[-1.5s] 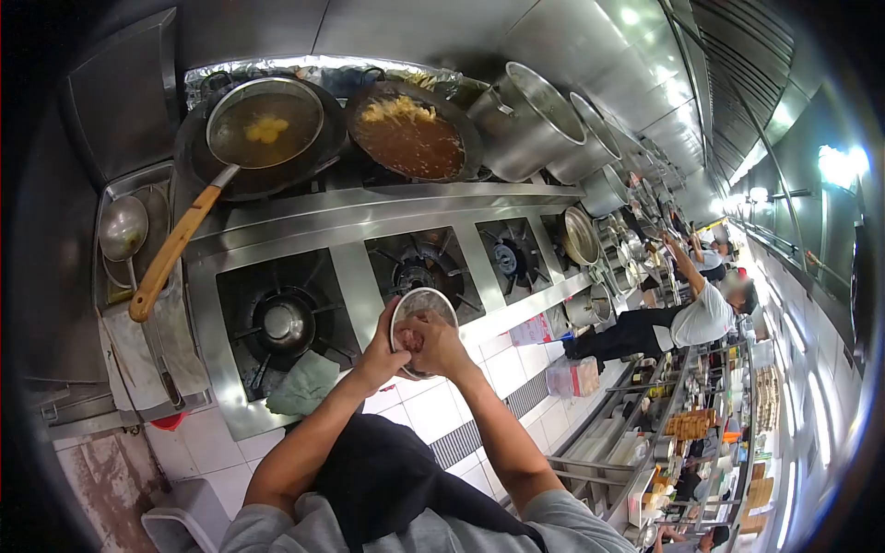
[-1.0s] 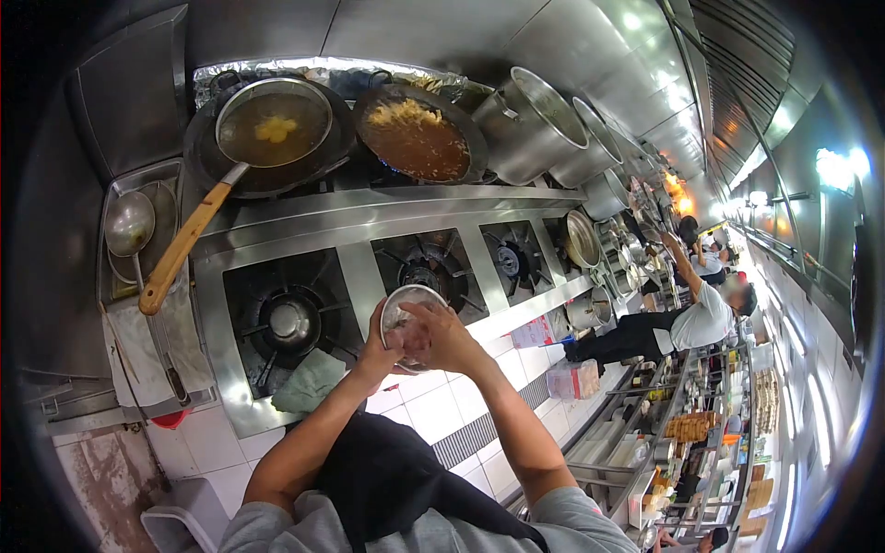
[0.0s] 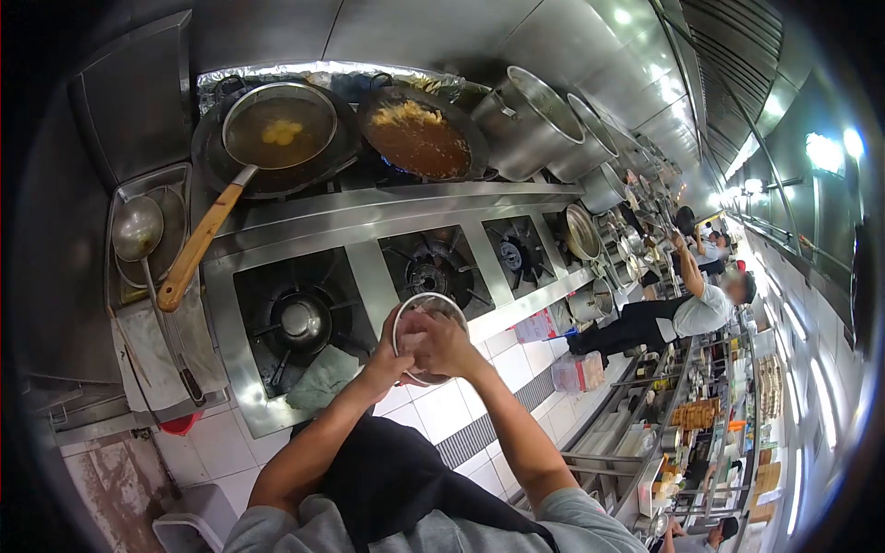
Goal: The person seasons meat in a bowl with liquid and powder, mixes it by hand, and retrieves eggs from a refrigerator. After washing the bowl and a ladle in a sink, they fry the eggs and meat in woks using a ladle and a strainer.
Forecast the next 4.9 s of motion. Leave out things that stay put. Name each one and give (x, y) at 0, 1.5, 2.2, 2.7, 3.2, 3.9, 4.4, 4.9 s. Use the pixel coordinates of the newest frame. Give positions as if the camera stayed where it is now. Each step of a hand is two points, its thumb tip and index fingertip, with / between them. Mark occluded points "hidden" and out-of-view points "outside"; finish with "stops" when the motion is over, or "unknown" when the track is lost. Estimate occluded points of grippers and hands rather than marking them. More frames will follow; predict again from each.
small steel bowl: (430, 336) (401, 335) (397, 329) (411, 303) (426, 242) (422, 228) (431, 217) (394, 260)
left hand: (415, 362)/(399, 305) (388, 355)/(368, 312) (386, 354)/(373, 309) (391, 327)/(391, 289) (420, 269)/(403, 229) (419, 254)/(395, 220) (425, 237)/(400, 207) (392, 277)/(363, 254)
right hand: (415, 358)/(408, 323) (409, 342)/(418, 338) (404, 337)/(393, 318) (389, 322)/(386, 298) (445, 254)/(440, 225) (445, 226)/(439, 211) (468, 150)/(467, 145) (463, 142)/(463, 143)

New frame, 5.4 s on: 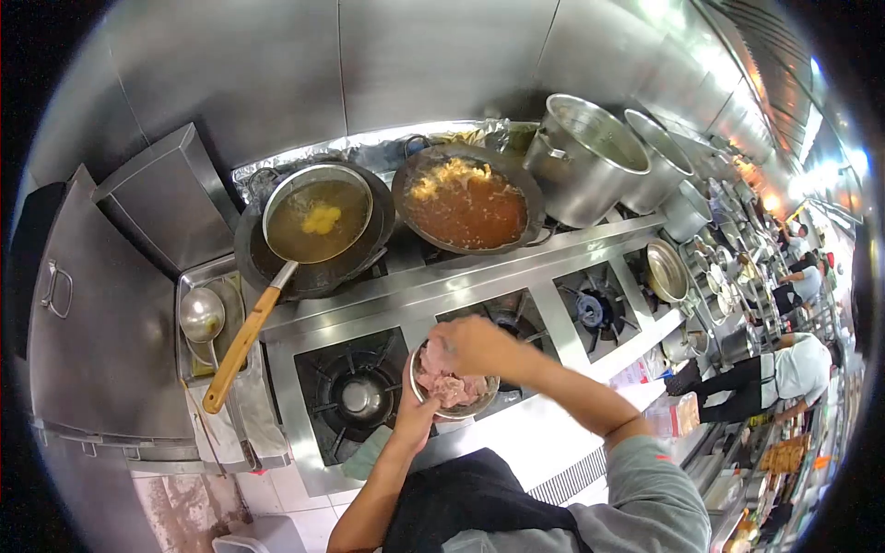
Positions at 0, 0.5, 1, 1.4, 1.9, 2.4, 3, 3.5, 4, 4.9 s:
small steel bowl: (454, 379) (434, 373) (449, 322) (429, 349) (426, 364) (435, 369) (442, 342) (444, 328) (433, 330) (437, 334)
piece of raw meat: hidden hidden (451, 286) (443, 211) hidden hidden hidden hidden hidden hidden
piece of raw meat: hidden hidden hidden hidden hidden hidden (460, 334) (473, 272) (470, 241) hidden
left hand: (442, 400)/(418, 355) (432, 397)/(406, 354) (440, 343)/(417, 311) (425, 379)/(393, 342) (419, 395)/(389, 357) (428, 401)/(405, 358) (433, 370)/(405, 325) (436, 356)/(413, 315) (427, 355)/(401, 320) (432, 362)/(403, 322)
right hand: (449, 347)/(447, 338) (434, 377)/(434, 359) (449, 290)/(455, 277) (443, 216)/(446, 208) (433, 275)/(427, 271) (443, 393)/(434, 363) (463, 341)/(467, 332) (483, 265)/(482, 257) (478, 233)/(476, 233) (439, 332)/(430, 313)

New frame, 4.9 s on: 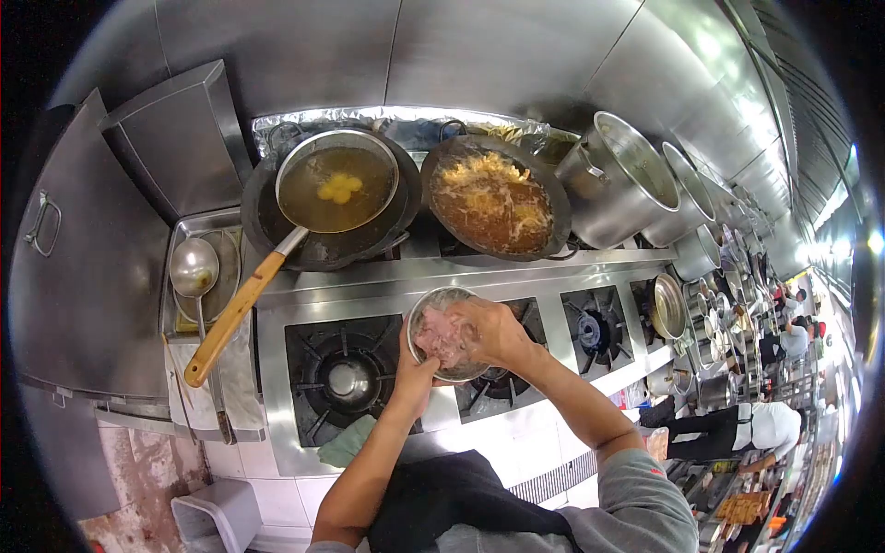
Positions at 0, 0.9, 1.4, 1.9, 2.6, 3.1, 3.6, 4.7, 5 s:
small steel bowl: (449, 335) (451, 330) (429, 344) (451, 341) (460, 334) (453, 326) (435, 340) (448, 356) (459, 350)
piece of raw meat: hidden hidden hidden hidden (475, 319) (490, 219) (469, 214) hidden hidden
left hand: (440, 364)/(414, 315) (437, 362)/(420, 314) (418, 373)/(394, 330) (437, 376)/(415, 324) (447, 361)/(428, 313) (441, 348)/(420, 307) (426, 366)/(403, 324) (431, 389)/(417, 337) (441, 382)/(432, 326)
right hand: (456, 335)/(451, 313) (517, 233)/(521, 225) (523, 228)/(532, 226) (447, 370)/(441, 343) (475, 324)/(475, 308) (493, 213)/(495, 211) (487, 199)/(487, 197) (452, 372)/(453, 352) (453, 361)/(453, 340)

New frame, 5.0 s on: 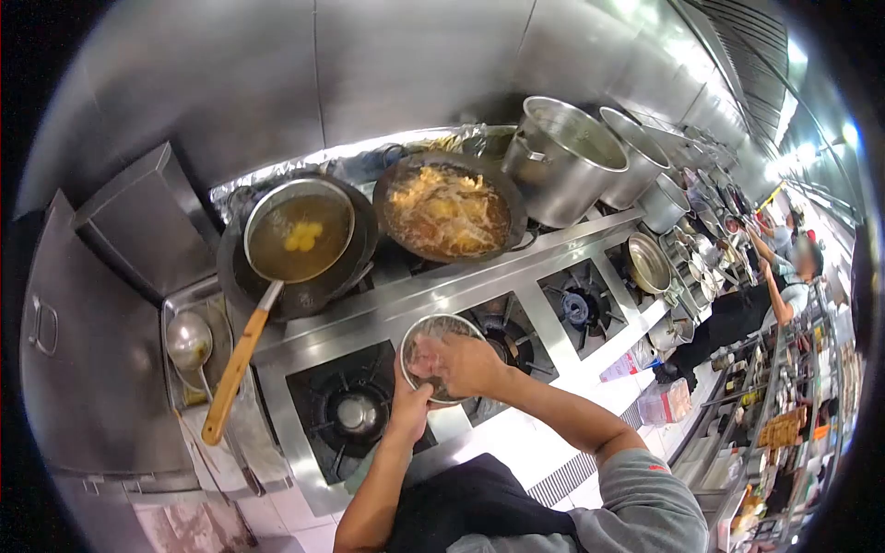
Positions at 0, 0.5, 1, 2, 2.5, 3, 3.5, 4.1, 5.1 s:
small steel bowl: (442, 358) (452, 316) (384, 386) (426, 391) (410, 393) (415, 353) (389, 392) (419, 376) (429, 388)
piece of raw meat: hidden (477, 241) (451, 174) hidden hidden hidden hidden hidden hidden
piece of raw meat: hidden (440, 303) (372, 374) (418, 394) (424, 387) (430, 218) (396, 189) hidden hidden
piece of raw meat: hidden (438, 322) (376, 393) (410, 406) (396, 406) (403, 364) (379, 399) (408, 384) (419, 392)
left hand: (434, 391)/(412, 342) (439, 351)/(421, 307) (380, 413)/(360, 391) (421, 429)/(391, 382) (408, 430)/(375, 382) (410, 390)/(383, 348) (395, 432)/(357, 394) (412, 417)/(385, 374) (420, 425)/(393, 377)
right hand: (439, 369)/(434, 350) (475, 236)/(482, 236) (451, 163)/(457, 164) (439, 401)/(423, 388) (439, 386)/(424, 378) (435, 214)/(430, 219) (397, 185)/(400, 182) (425, 327)/(411, 318) (421, 402)/(410, 385)

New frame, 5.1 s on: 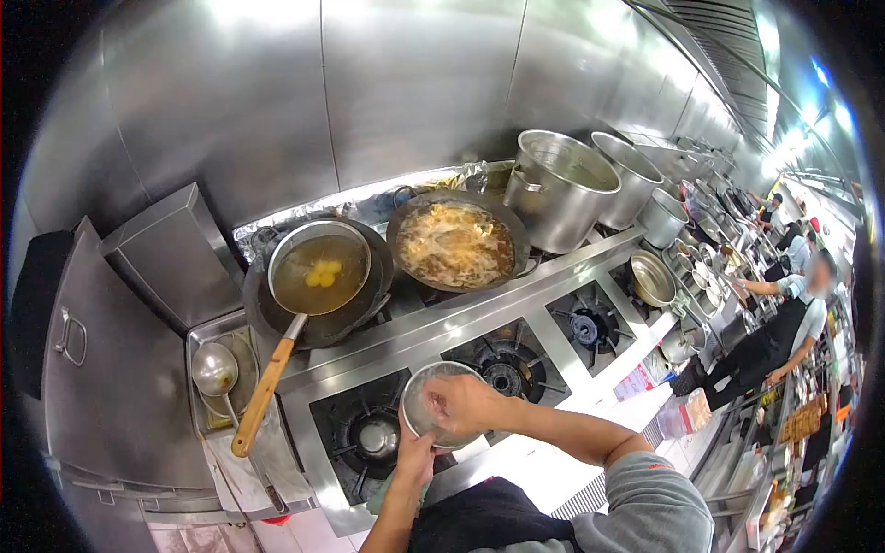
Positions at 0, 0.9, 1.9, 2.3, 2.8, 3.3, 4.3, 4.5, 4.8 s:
small steel bowl: (445, 404) (421, 421) (355, 528) outside hidden hidden hidden hidden hidden
piece of raw meat: (436, 405) (445, 262) hidden hidden hidden hidden hidden hidden hidden
left hand: (438, 437)/(412, 395) (422, 435)/(393, 408) outside unknown
right hand: (438, 414)/(428, 398) (448, 257)/(448, 257) outside unknown

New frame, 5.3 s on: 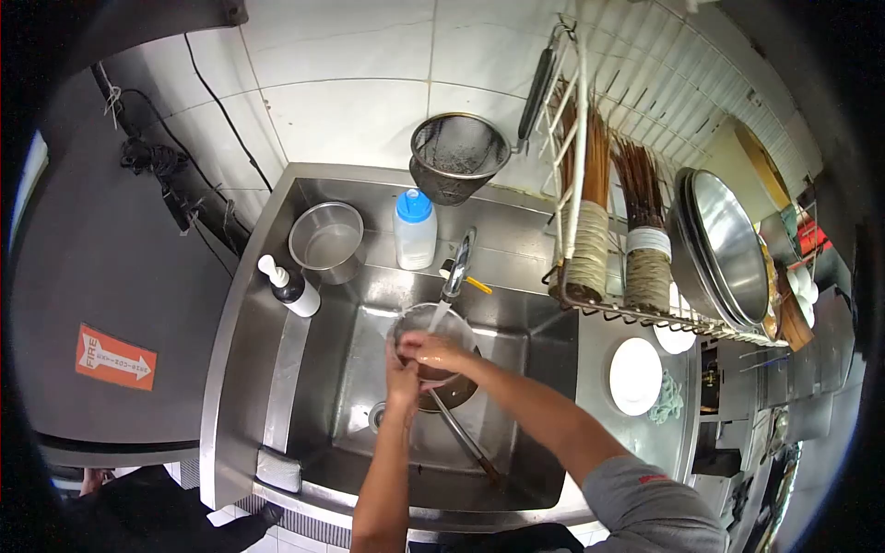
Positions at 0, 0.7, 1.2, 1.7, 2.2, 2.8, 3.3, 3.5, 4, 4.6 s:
small steel bowl: (433, 344) (427, 340) (428, 365) (425, 363) (425, 363) (425, 363) (430, 359) (422, 367) (429, 357) (428, 370)
left hand: (422, 369)/(399, 334) (417, 361)/(410, 338) (407, 342)/(401, 340) (434, 313)/(429, 298) (432, 365)/(419, 359) (436, 373)/(431, 372) (404, 365)/(401, 354) (391, 361)/(392, 348) (415, 367)/(408, 356) (420, 341)/(408, 337)
right hand: (415, 342)/(417, 336) (430, 293)/(426, 288) (420, 323)/(407, 322) (426, 296)/(408, 296) (426, 352)/(430, 350) (452, 385)/(456, 383) (424, 364)/(424, 360) (417, 345)/(416, 341) (422, 337)/(427, 337) (444, 350)/(435, 338)

